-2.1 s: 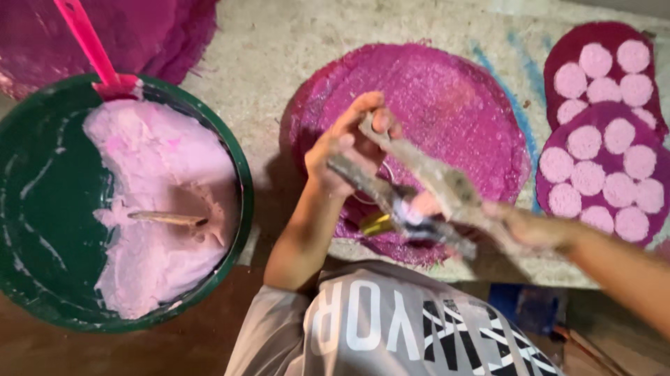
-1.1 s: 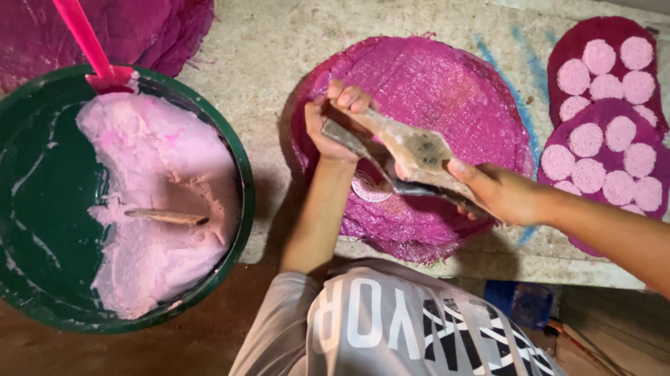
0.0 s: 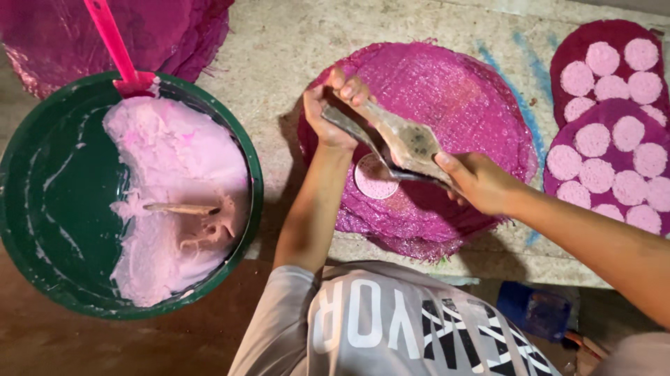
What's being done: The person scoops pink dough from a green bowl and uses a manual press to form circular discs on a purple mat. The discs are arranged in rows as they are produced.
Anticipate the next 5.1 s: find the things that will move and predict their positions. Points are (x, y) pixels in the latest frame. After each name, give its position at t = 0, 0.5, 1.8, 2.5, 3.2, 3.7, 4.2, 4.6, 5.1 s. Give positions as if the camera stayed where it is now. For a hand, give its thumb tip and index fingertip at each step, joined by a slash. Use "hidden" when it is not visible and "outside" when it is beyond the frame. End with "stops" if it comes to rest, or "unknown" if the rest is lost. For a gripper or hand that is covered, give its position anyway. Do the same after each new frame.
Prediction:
wooden dough press with brass barrel: (404, 148) (481, 143) (393, 103) (388, 96) (401, 97) (455, 87) (569, 140) (595, 163) (519, 362)
white plastic ring: (377, 176) (384, 179) (386, 128) (386, 128) (386, 128) (385, 132) (393, 121) (415, 76) (415, 76)
left hand: (317, 83)/(334, 86) (383, 209)/(378, 141) (289, 41)/(315, 51) (293, 28)/(314, 46) (316, 32)/(334, 44) (389, 128)/(364, 88) (412, 146)/(389, 92) (542, 176)/(556, 85) (490, 342)/(500, 326)
right hand: (437, 157)/(443, 191) (525, 205)/(465, 169) (430, 104)/(438, 147) (421, 100)/(426, 124) (436, 95)/(444, 123) (492, 132)/(454, 143) (577, 196)/(525, 190) (586, 201)/(530, 205) outside/(605, 341)

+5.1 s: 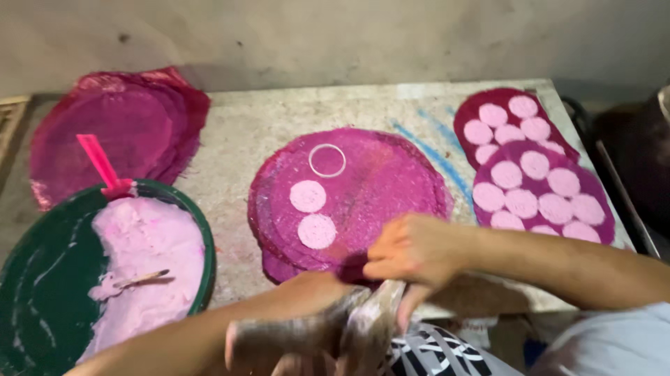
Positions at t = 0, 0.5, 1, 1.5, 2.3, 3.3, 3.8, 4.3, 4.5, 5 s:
wooden dough press with brass barrel: (351, 329) outside outside outside outside outside outside outside outside outside
wooden-handled knife: (142, 279) (142, 279) (142, 279) (115, 268) outside (97, 273) (93, 295) (91, 271) (78, 304) (67, 284)
left hand: (346, 329)/(358, 317) outside (20, 367)/(18, 358) outside outside outside outside outside outside outside
right hand: (397, 335)/(389, 283) outside/(282, 374) outside (102, 273)/(109, 269) outside (104, 286)/(96, 279) (90, 307)/(61, 297) (109, 294)/(85, 281) (94, 311)/(61, 301) (41, 298)/(44, 288)

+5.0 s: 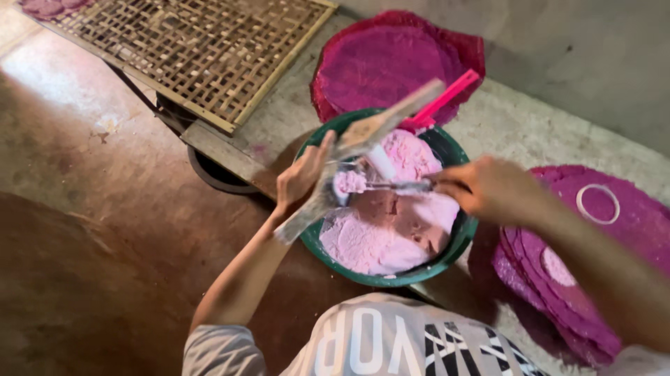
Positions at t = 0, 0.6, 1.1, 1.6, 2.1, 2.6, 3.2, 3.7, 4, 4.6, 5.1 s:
wooden dough press with brass barrel: (343, 169) (342, 185) (313, 155) (319, 149) (333, 168) (348, 200) (562, 337) (647, 340) outside outside outside
white plastic ring: (598, 204) (598, 204) (598, 204) (598, 204) (598, 204) (598, 204) (598, 204) (598, 204) (598, 204) (598, 204) (551, 256)
wooden-handled knife: (410, 186) (443, 196) (379, 174) (372, 191) (411, 206) (403, 209) stops
stack of round purple mesh mats: (588, 261) (588, 261) (588, 261) (588, 261) (588, 261) (588, 261) (588, 261) (588, 261) (572, 272) (605, 283) (615, 273)
left hand: (323, 164)/(326, 133) (356, 201)/(349, 162) (331, 165)/(307, 136) (334, 162)/(323, 138) (337, 170)/(334, 145) (387, 227)/(387, 204) (537, 345)/(560, 325) (605, 339)/(633, 315) (534, 196)/(523, 188) (524, 270)/(505, 241) (544, 283)/(560, 266)
right hand: (429, 195)/(418, 184) (428, 212)/(426, 201) (410, 208)/(392, 168) (399, 209)/(386, 186) (406, 211)/(386, 178) (464, 207)/(465, 141) outside/(647, 353) outside/(633, 361) outside outside outside/(661, 354)

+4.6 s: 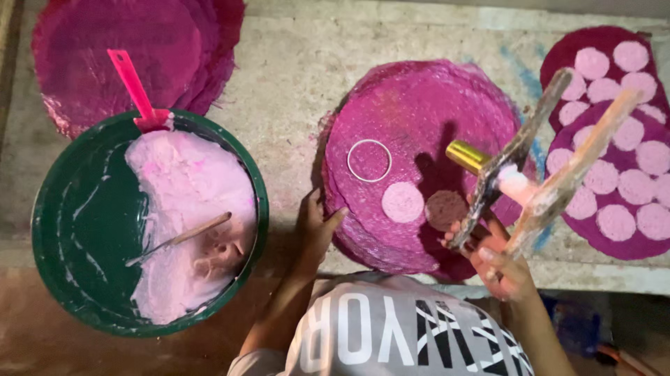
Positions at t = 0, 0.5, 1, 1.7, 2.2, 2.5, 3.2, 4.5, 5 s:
wooden dough press with brass barrel: (515, 180) (514, 197) (455, 185) (391, 206) (363, 174) (381, 171) (377, 170) (485, 155) (394, 156)
white plastic ring: (370, 161) (363, 177) (362, 194) (345, 186) (345, 186) (345, 186) (345, 186) (364, 146) (360, 150)
left hand: (346, 209)/(325, 185) (357, 217)/(362, 194) (365, 223)/(356, 170) (290, 134)/(345, 101) (266, 126)/(280, 118) (298, 125)/(308, 118) (297, 118)/(310, 113) (371, 173)/(355, 118) (294, 87)/(348, 75)
right hand: (483, 253)/(473, 204) (479, 262)/(470, 223) (453, 252)/(440, 216) (445, 214)/(416, 243) (402, 171)/(411, 221) (408, 171)/(429, 218) (406, 169)/(417, 210) (527, 205)/(465, 195) (444, 155)/(435, 194)

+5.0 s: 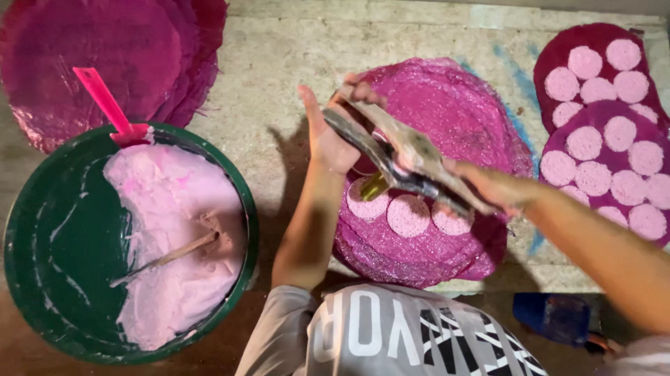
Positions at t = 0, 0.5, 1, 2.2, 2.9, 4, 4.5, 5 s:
wooden dough press with brass barrel: (403, 162) (374, 140) (369, 125) (405, 104) (530, 147) outside outside outside
white plastic ring: (364, 159) (364, 159) (364, 159) (377, 149) (370, 144) (395, 84) stops
left hand: (299, 95)/(354, 81) (276, 96)/(302, 104) (272, 75)/(300, 89) (348, 112)/(362, 111) (388, 169)/(365, 119) outside/(438, 357) outside (35, 369)/(19, 352)
right hand: (452, 160)/(443, 197) (410, 136)/(426, 170) (402, 128)/(414, 150) (448, 119)/(447, 147) (540, 195)/(496, 195) outside/(491, 359) outside (113, 283)/(64, 255)

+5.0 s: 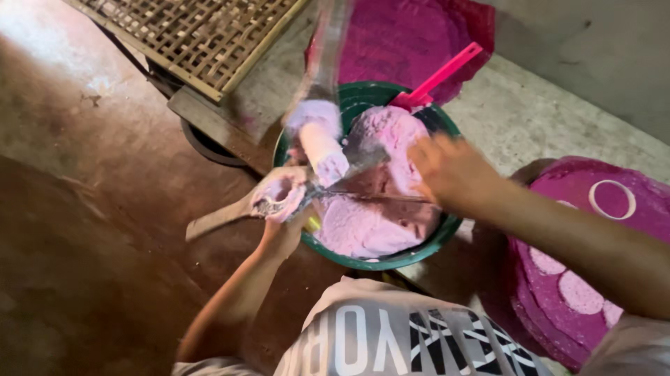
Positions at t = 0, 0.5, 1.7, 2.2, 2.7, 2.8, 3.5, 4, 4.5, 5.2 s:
wooden dough press with brass barrel: (301, 172) (292, 168) (345, 172) (337, 167) (324, 165) (337, 163) (330, 167) (331, 164) (326, 149) (287, 112)
wooden-handled knife: (377, 196) (416, 148) (445, 153) (436, 179) (486, 169) (440, 164) (432, 189) (423, 192) (413, 171) (348, 185)
left hand: (315, 205)/(311, 185) (315, 179)/(302, 158) (356, 183)/(350, 142) (346, 189)/(341, 142) (339, 178)/(334, 140) (350, 184)/(347, 148) (343, 174)/(346, 136) (340, 176)/(341, 136) (336, 163)/(342, 135) (304, 122)/(276, 85)
right hand: (418, 189)/(414, 148) (437, 165)/(420, 153) (411, 173)/(398, 161) (385, 205)/(386, 175) (464, 187)/(433, 169) (413, 183)/(404, 174) (407, 205)/(388, 173) (384, 211)/(384, 174) (375, 188)/(368, 149) (375, 218)/(360, 178)

